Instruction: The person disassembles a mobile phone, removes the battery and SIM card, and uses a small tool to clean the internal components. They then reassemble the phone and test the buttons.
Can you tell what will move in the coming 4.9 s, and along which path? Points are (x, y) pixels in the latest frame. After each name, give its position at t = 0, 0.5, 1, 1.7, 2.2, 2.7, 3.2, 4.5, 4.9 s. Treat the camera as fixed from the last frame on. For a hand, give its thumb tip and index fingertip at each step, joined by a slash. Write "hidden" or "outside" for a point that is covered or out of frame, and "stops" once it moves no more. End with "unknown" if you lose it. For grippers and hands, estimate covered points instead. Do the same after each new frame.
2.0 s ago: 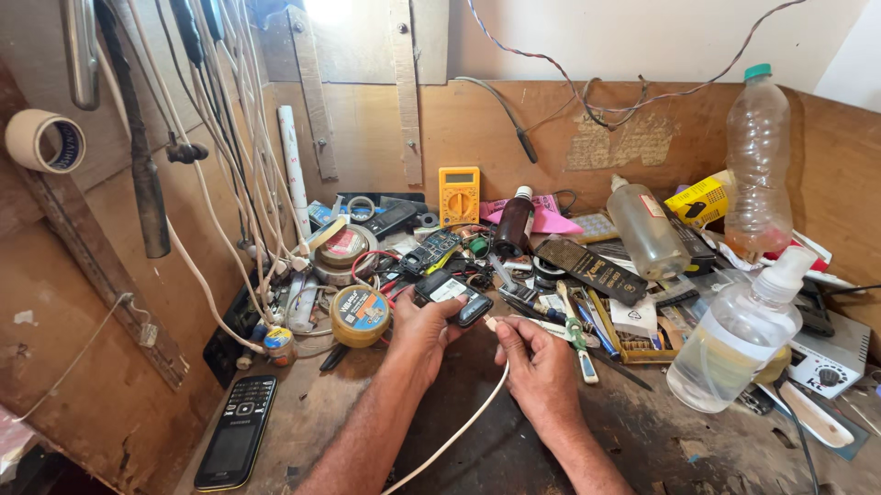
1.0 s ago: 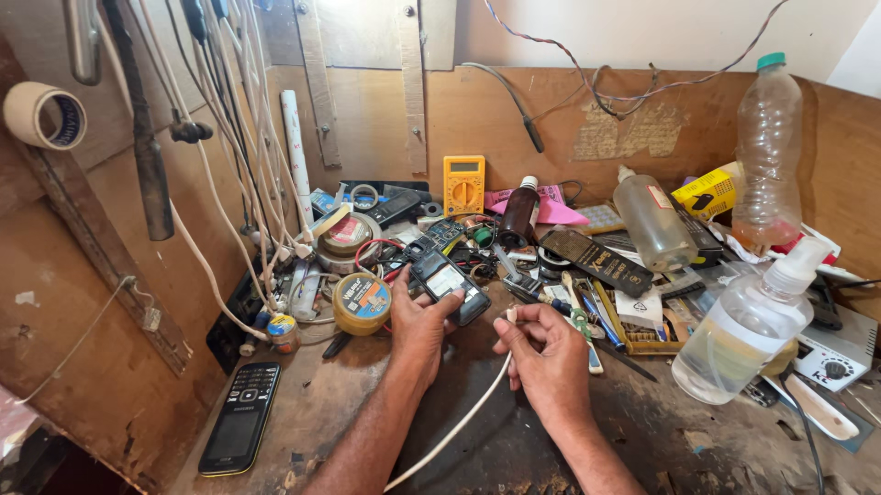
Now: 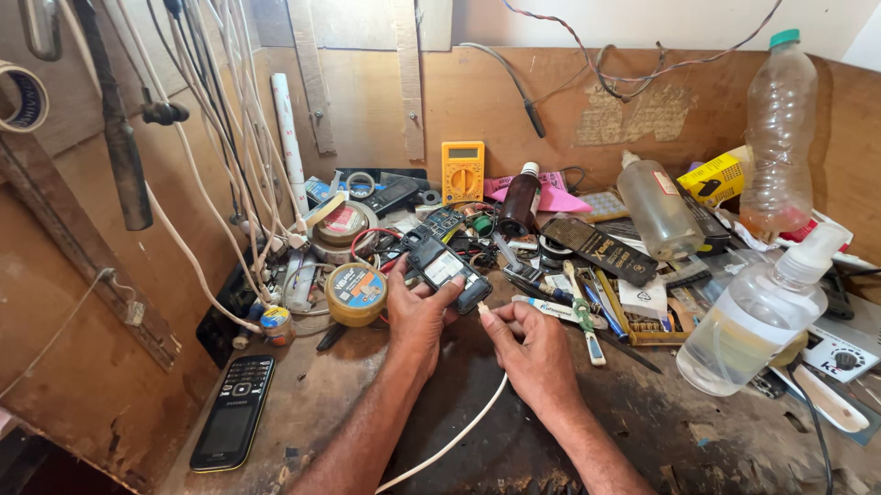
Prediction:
black Jio keypad phone: (445, 268) (456, 271) (447, 268) (449, 269) (442, 267) (456, 273) (468, 285) (499, 294) (501, 298)
white charging cable: (464, 430) (458, 427) (471, 425) (472, 426) (473, 426) (484, 413) (492, 401) (460, 398) (364, 373)
left hand: (458, 281)/(409, 254) (470, 285)/(416, 238) (461, 283)/(407, 244) (463, 284)/(410, 241) (457, 279)/(403, 241) (455, 272)/(439, 252) (466, 268)/(472, 266) (475, 282)/(476, 281) (325, 230)/(330, 185)
right hand: (486, 317)/(489, 329) (491, 320)/(493, 335) (487, 324)/(492, 326) (490, 325)/(493, 329) (491, 324)/(496, 330) (505, 314)/(508, 319) (505, 314)/(507, 320) (512, 305)/(504, 314) (513, 303)/(509, 319)

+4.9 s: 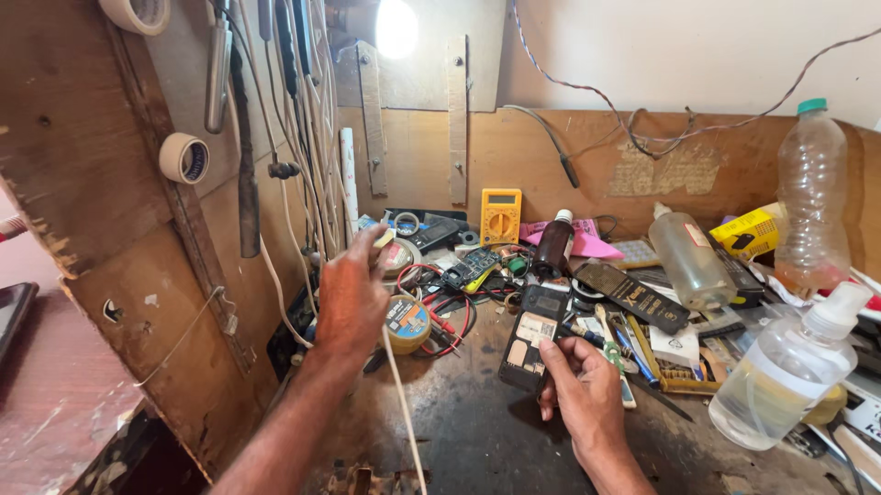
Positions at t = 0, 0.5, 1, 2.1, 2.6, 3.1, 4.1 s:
black Jio keypad phone: (533, 337) (532, 342) (528, 343) (529, 335) (501, 337) (500, 335) (507, 338)
white charging cable: (402, 399) (394, 385) (382, 402) (394, 387) stops
white glue tube with blue end: (576, 345) (576, 345) (576, 345) (576, 345) (576, 345) (559, 341) (594, 343)
left hand: (374, 263)/(383, 223) (356, 210)/(374, 166) (361, 273)/(368, 274) (516, 318)/(510, 307) (505, 341)/(498, 322) (500, 332)/(500, 320) (506, 339)/(499, 315)
right hand: (545, 342)/(540, 358) (545, 346)/(542, 361) (540, 347)/(538, 362) (545, 343)/(537, 353) (577, 342)/(570, 343) (567, 356)/(575, 341) (599, 301)/(594, 298)

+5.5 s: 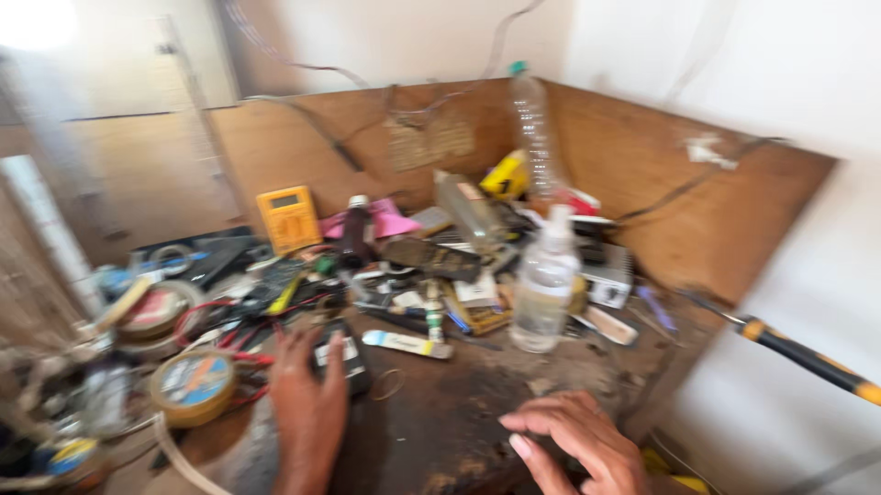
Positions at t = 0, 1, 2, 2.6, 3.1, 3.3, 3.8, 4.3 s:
black phone battery: hidden hidden hidden hidden hidden hidden outside (514, 354)
clear plastic battery pouch: hidden hidden hidden hidden hidden hidden outside (483, 366)
left hand: (336, 338)/(317, 326) (663, 426)/(653, 380) unknown

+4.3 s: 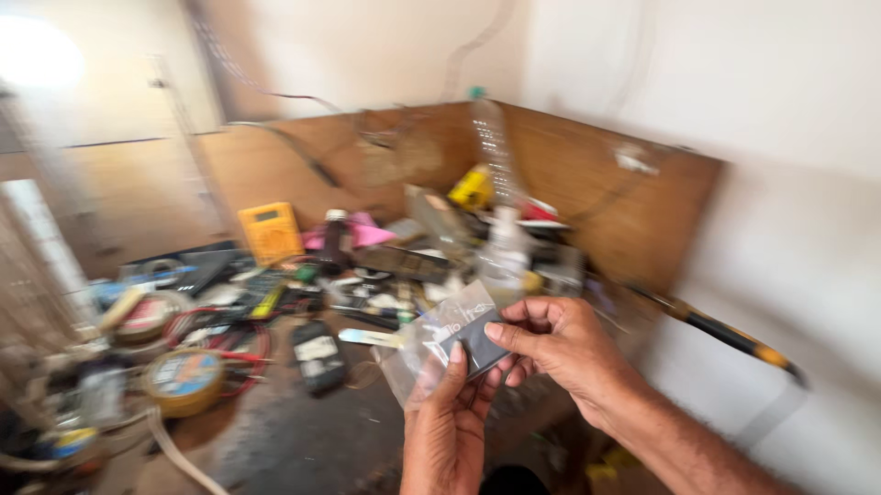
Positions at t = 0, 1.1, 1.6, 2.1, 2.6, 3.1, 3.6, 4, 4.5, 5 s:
black Jio keypad phone: (317, 356) (317, 356) (317, 356) (317, 356) (320, 344) (301, 339) (297, 332) (301, 332) (302, 332) (291, 329)
black phone battery: (476, 344) (333, 371) (345, 382) (391, 337) (412, 333) (398, 339) (357, 339) (317, 334) (313, 337) (306, 337)
clear plastic battery pouch: (438, 344) (355, 250) (392, 269) stops
left hand: (454, 350)/(461, 332) (279, 367)/(333, 339) (335, 384)/(338, 371) (296, 361)/(285, 356) (358, 362)/(300, 352) (324, 352)/(298, 340) (275, 342)/(287, 315) (280, 341)/(292, 310) (286, 344)/(294, 314) (288, 342)/(293, 308)
right hand: (492, 326)/(490, 330) (405, 223)/(412, 235) (380, 291)/(386, 276) (397, 333)/(382, 337) (406, 336)/(386, 336) (405, 332)/(383, 338) (377, 326)/(368, 316) (327, 316)/(327, 307) (320, 323)/(318, 310) (308, 341)/(298, 313)

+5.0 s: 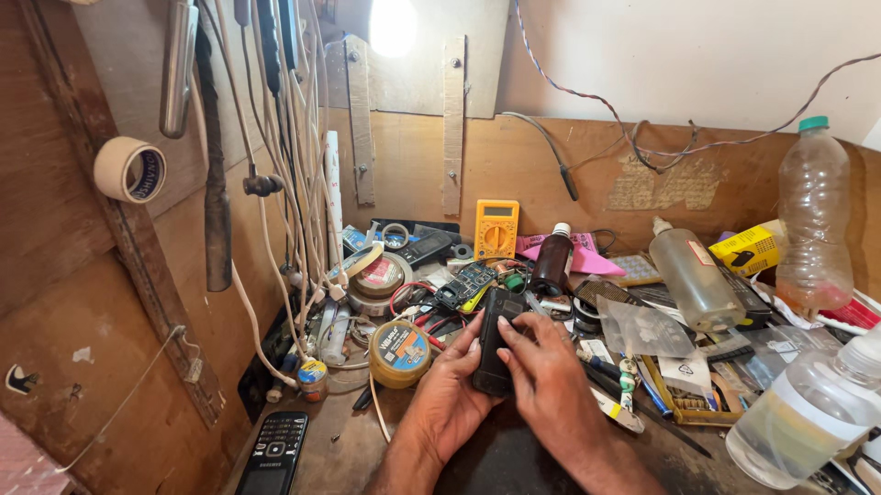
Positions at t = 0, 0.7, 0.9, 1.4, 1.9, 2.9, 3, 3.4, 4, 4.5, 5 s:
black Jio keypad phone: (498, 341) (498, 361) (503, 349) (505, 346) (499, 346) (495, 343) (493, 343) (490, 341) (495, 342) (504, 344) (505, 344)
clear plastic battery pouch: (646, 330) (646, 330) (646, 330) (646, 330) (646, 330) (655, 332) (655, 332) (656, 335) (657, 341) stops
thin black tweezers: hidden hidden hidden hidden hidden hidden hidden hidden (611, 329) (618, 363) (583, 384)
left hand: (476, 342)/(488, 309) (500, 355)/(498, 347) (504, 371)/(488, 321) (510, 367)/(487, 319) (502, 369)/(488, 315) (502, 371)/(484, 316) (503, 368)/(488, 320) (497, 359)/(493, 333) (496, 362)/(494, 329) (502, 367)/(501, 336) (504, 368)/(501, 333)
right hand: (502, 355)/(501, 322) (546, 347)/(552, 337) (550, 347)/(553, 340) (546, 348)/(551, 343) (565, 348)/(566, 346) (590, 365)/(600, 362) (594, 359)/(604, 354) (592, 314)/(598, 314) (581, 347)/(603, 352) (588, 367)/(583, 355) (550, 381)/(549, 368)

